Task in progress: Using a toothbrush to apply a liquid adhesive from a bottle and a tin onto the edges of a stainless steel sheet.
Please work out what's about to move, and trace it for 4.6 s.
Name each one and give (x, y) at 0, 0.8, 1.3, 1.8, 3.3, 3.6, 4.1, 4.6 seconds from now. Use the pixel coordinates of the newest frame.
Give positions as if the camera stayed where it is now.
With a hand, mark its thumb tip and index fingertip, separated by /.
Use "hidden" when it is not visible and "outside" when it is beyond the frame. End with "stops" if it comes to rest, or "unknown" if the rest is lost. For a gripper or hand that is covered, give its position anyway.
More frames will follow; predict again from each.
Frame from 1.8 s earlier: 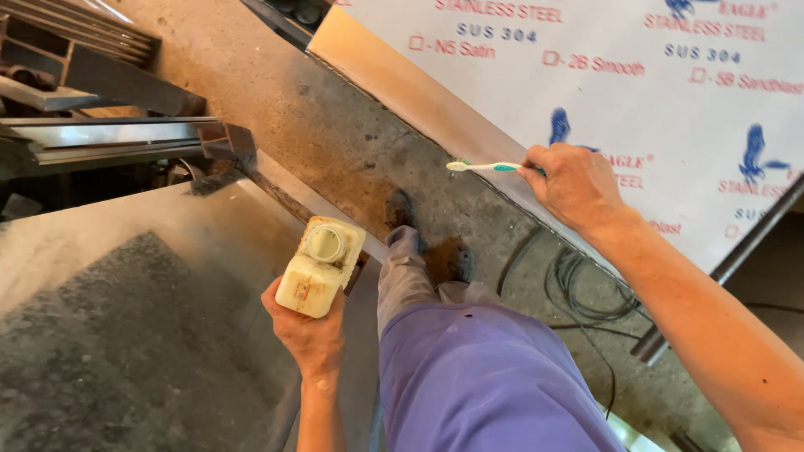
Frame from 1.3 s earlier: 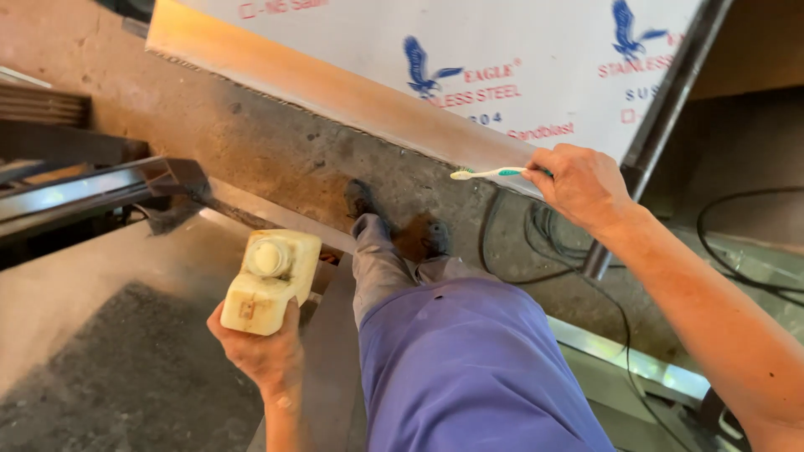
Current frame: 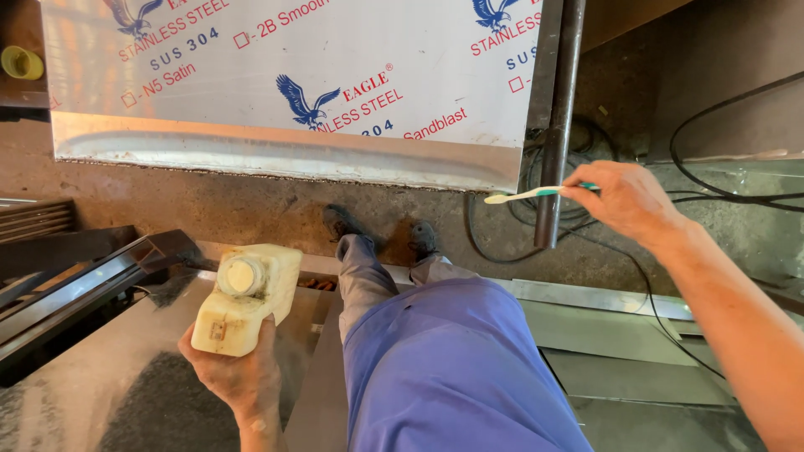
white and green toothbrush: (540, 192) (521, 196) (511, 198) (520, 191) (295, 117) (258, 110) (265, 82) (263, 58)
cream plastic bottle: (246, 299) (245, 301) (246, 299) (252, 306) (284, 331) (277, 326) (219, 304) (76, 170)
left hand: (268, 316)/(208, 321) (266, 319)/(207, 323) (267, 316)/(206, 318) (274, 321)/(213, 327) (304, 335)/(266, 357) (298, 328)/(262, 350) (241, 307)/(202, 325) (104, 188)/(37, 170)
right hand: (562, 195)/(565, 187) (550, 203)/(556, 203) (538, 205)/(546, 204) (543, 190)/(551, 186) (310, 108)/(324, 97) (271, 100)/(286, 88) (288, 89)/(293, 75) (264, 123)/(251, 91)

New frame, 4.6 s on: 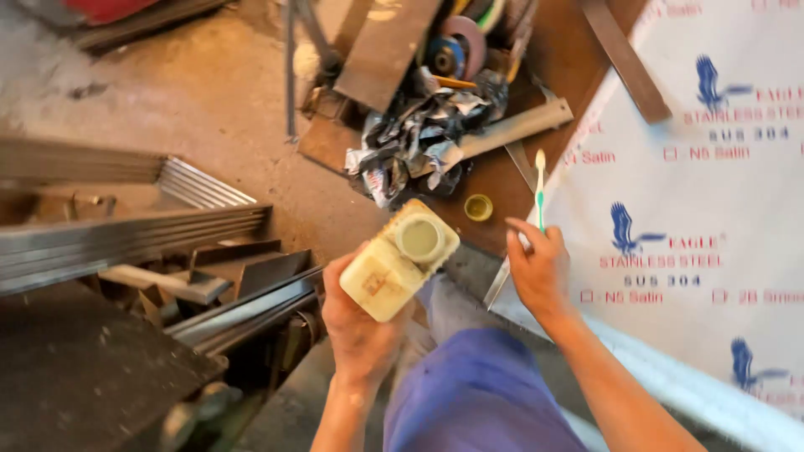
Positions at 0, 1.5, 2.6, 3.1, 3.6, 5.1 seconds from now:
white and green toothbrush: (540, 196) (530, 225) (551, 260) (577, 186) outside outside
cream plastic bottle: (398, 262) (379, 173) (462, 253) (468, 219) (370, 63) outside
yellow bottle cap: (477, 207) (486, 235) (499, 262) (487, 163) outside outside
left hand: (414, 287)/(367, 249) (360, 194)/(372, 140) (435, 244)/(481, 214) (431, 223)/(464, 172) (337, 88)/(343, 21) outside
right hand: (507, 243)/(511, 214) (449, 233)/(501, 222) (449, 290)/(521, 271) (492, 266)/(555, 199) (429, 73)/outside outside

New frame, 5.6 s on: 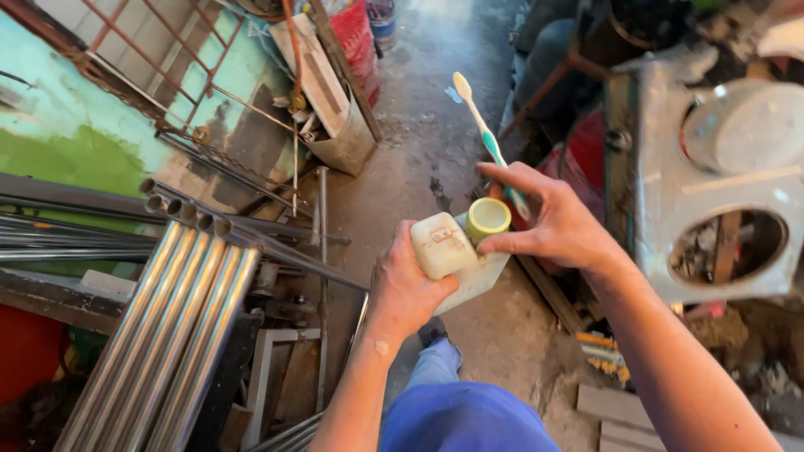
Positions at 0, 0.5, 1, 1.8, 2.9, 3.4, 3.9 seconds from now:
white and green toothbrush: (489, 141) (427, 87) (369, 72) (290, 91) (334, 138) (350, 141) (345, 157)
cream plastic bottle: (457, 256) (422, 199) (381, 166) (331, 162) outside outside outside
yellow bottle cap: (489, 218) (439, 160) (377, 126) (323, 127) outside hidden hidden
left hand: (454, 274)/(429, 237) (424, 213)/(394, 189) (393, 179)/(352, 171) (348, 173)/(302, 177) outside outside outside
right hand: (491, 248)/(480, 170) (451, 183)/(425, 110) (408, 128)/(361, 83) (343, 135)/(302, 107) (354, 134)/(342, 141) (372, 140)/(361, 146) (363, 148)/(356, 160)

